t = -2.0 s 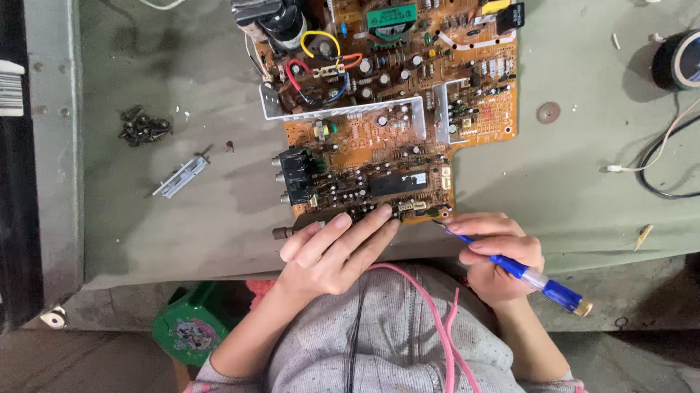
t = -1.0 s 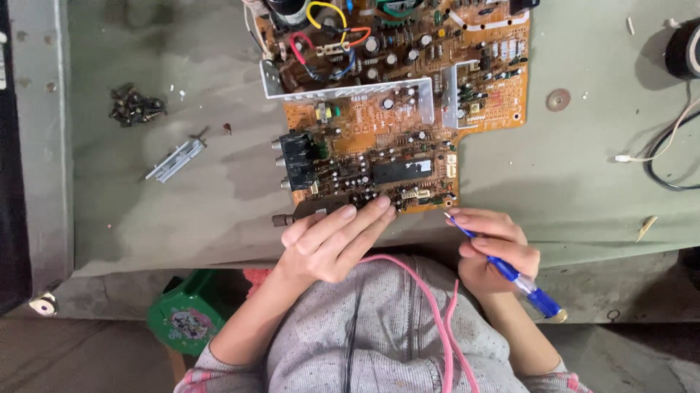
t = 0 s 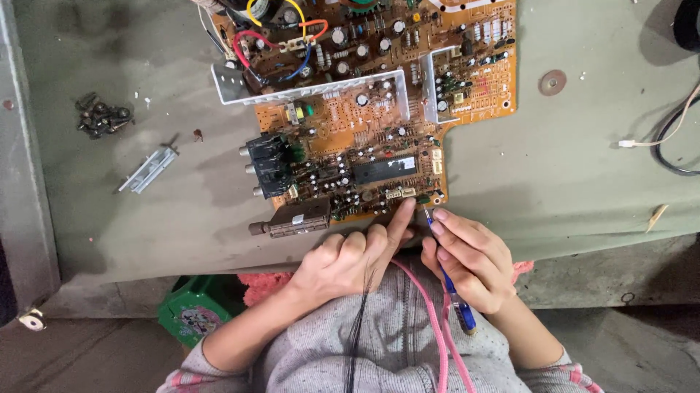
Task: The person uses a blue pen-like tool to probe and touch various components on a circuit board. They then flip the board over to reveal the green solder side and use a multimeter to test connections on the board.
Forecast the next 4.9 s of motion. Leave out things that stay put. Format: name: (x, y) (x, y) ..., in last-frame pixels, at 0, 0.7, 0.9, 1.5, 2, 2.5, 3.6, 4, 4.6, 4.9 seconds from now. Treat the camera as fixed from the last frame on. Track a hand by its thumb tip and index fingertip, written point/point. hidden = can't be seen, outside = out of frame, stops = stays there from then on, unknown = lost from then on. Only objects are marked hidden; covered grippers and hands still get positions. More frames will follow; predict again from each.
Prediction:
blue pen-like tester screwdriver: (451, 282) (445, 283) (449, 283) (447, 283) (461, 280) (467, 282) (415, 278) (421, 280) stops
left hand: (402, 237)/(409, 205) (405, 244)/(411, 202) (408, 239)/(409, 204) (405, 242)/(411, 204) (408, 236)/(411, 206) (381, 239)/(387, 232) (352, 237)/(373, 219) stops
right hand: (419, 243)/(434, 250) (417, 240)/(431, 254) (418, 245)/(435, 252) (419, 238)/(435, 252) (427, 239)/(445, 251) (425, 245)/(445, 254) (393, 234)/(415, 262) (395, 240)/(413, 251) (397, 235)/(413, 256) (399, 242)/(417, 256)

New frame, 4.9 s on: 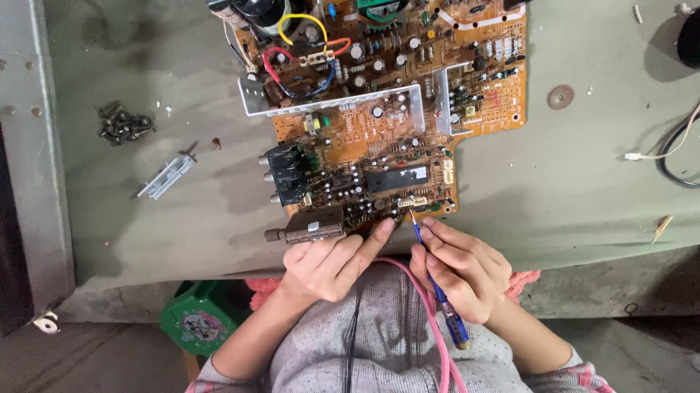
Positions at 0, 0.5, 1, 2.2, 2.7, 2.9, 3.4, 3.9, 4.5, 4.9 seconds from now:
blue pen-like tester screwdriver: (439, 289) (448, 290) (448, 288) (438, 299) (437, 298) (435, 297) (508, 296) (608, 252) (367, 129) (358, 158)
orange-brown circuit board: (387, 87) (387, 87) (387, 87) (387, 87) (387, 87) (387, 87) (387, 87) (388, 106) (387, 115) (396, 152)
left hand: (370, 244)/(388, 225) (377, 250)/(389, 227) (380, 249)/(389, 227) (379, 240)/(386, 225) (379, 244)/(389, 224) (379, 243)/(394, 225) (348, 282)/(359, 269) (349, 273)/(341, 251) (340, 282)/(327, 275) (294, 317)/(269, 337)
right hand: (414, 248)/(431, 262) (419, 249)/(431, 258) (418, 248)/(430, 257) (405, 257)/(426, 266) (403, 261)/(427, 267) (403, 256)/(426, 267) (459, 261)/(482, 265) (571, 220)/(533, 235) (358, 149)/(382, 134) (389, 162)/(389, 161)

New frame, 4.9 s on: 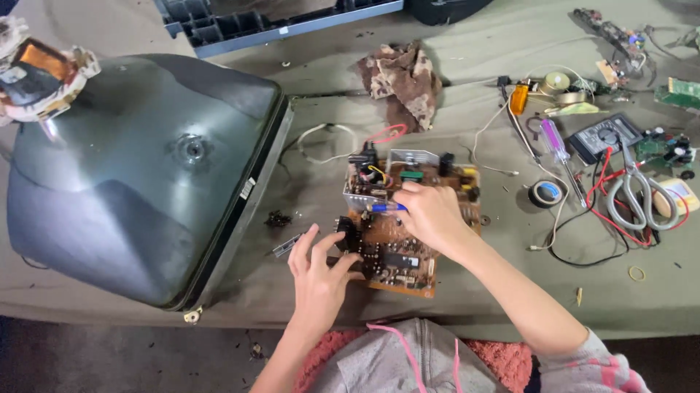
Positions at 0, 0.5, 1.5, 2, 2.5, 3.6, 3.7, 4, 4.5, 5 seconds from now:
blue pen-like tester screwdriver: (392, 207) (425, 216) (397, 254) (373, 255) (376, 251) (381, 242) (382, 243) (383, 246) stops
orange-brown circuit board: (407, 221) (422, 229) (414, 230) stops
left hand: (362, 265)/(355, 261) (355, 192)/(358, 183) (353, 251)/(345, 234) (347, 233)/(347, 228) (347, 233)/(346, 227) (345, 233)/(345, 227) (344, 233)/(344, 226) (350, 245)/(345, 234) (345, 241)/(345, 236) (344, 242)/(345, 236)
right hand: (403, 209)/(403, 209) (417, 218)/(428, 212) (374, 248)/(375, 243) (359, 243)/(367, 248) (361, 242)/(367, 243) (363, 239)/(367, 238) (364, 240)/(368, 238) (363, 241)/(369, 244) stops

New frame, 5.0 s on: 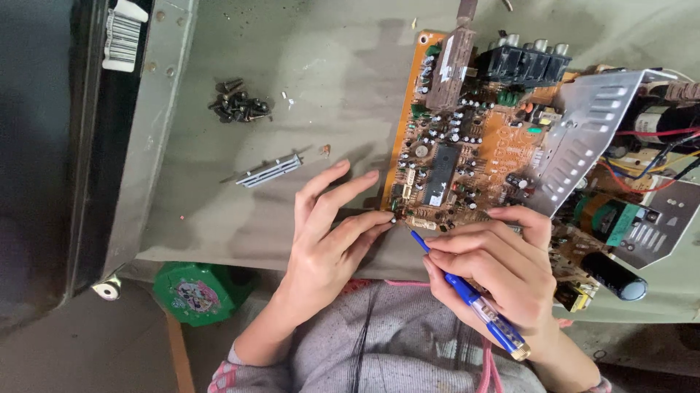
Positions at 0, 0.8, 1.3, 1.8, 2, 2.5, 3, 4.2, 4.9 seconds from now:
blue pen-like tester screwdriver: (466, 291) (462, 290) (466, 295) (455, 293) (455, 291) (497, 313) (504, 321) (543, 283) (508, 260)
left hand: (384, 222)/(390, 213) (396, 218)/(400, 214) (391, 221)/(396, 215) (390, 223)/(395, 216) (390, 221)/(395, 215) (390, 221)/(392, 218) (422, 231)/(424, 223) (429, 224)/(437, 201) (422, 220)/(412, 188)
right hand: (425, 249)/(436, 265) (428, 244)/(439, 262) (430, 249)/(444, 271) (422, 246)/(434, 271) (421, 244)/(431, 267) (451, 265)/(467, 281) (458, 272)/(473, 286) (491, 271)/(544, 266) (461, 244)/(487, 241)

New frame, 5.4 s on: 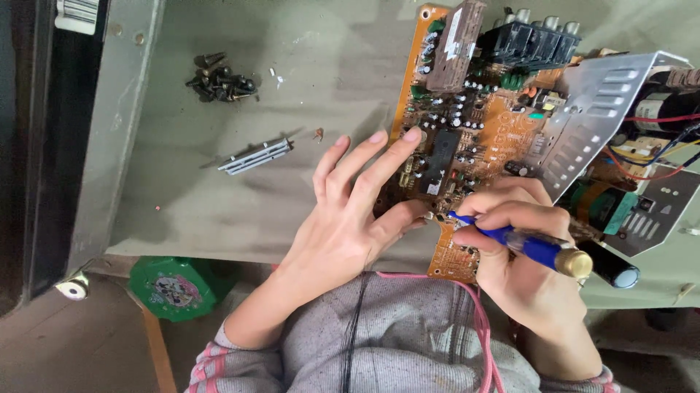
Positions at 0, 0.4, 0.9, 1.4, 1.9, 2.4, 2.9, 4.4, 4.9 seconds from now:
blue pen-like tester screwdriver: (512, 239) (492, 221) (498, 224) (511, 227) (510, 235) (502, 238) (512, 233) (526, 244) (520, 246)
left hand: (418, 203)/(405, 214) (423, 200)/(410, 208) (424, 202)/(408, 208) (425, 204)/(411, 205) (427, 206)/(412, 207) (427, 207)/(411, 201) (428, 210)/(414, 200) (427, 210)/(414, 202) (430, 211)/(419, 197)
right hand: (457, 226)/(475, 231) (473, 221)/(479, 205) (455, 220)/(484, 207) (459, 220)/(483, 215) (455, 224)/(471, 233) (449, 229)/(468, 235) (453, 224)/(467, 235) (475, 232)/(498, 226) (462, 237)/(476, 235)

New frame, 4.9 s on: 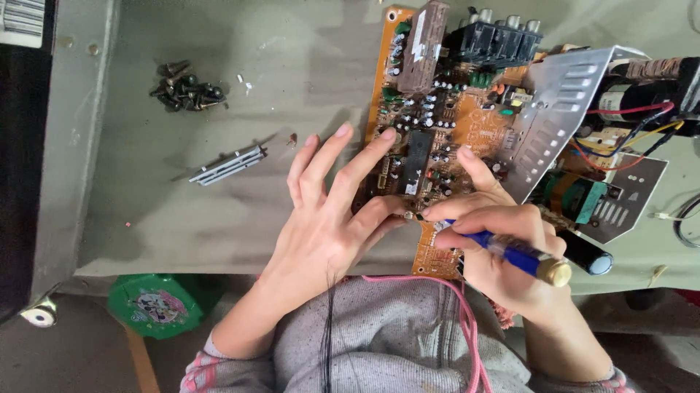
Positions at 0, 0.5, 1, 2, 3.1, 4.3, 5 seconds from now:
blue pen-like tester screwdriver: (495, 243) (495, 241) (498, 245) (496, 231) (463, 224) (546, 302) (498, 269)
left hand: (407, 213)/(395, 200) (406, 214)/(389, 205) (406, 212)/(390, 205) (405, 213)/(388, 204) (406, 211)/(390, 205) (408, 233)/(396, 218) (400, 221)/(393, 209)
right hand: (439, 237)/(453, 235) (439, 231)/(453, 228) (438, 237)/(452, 236) (454, 220)/(455, 239) (433, 229)/(436, 220) (478, 285)/(514, 279) (458, 252)/(474, 254)

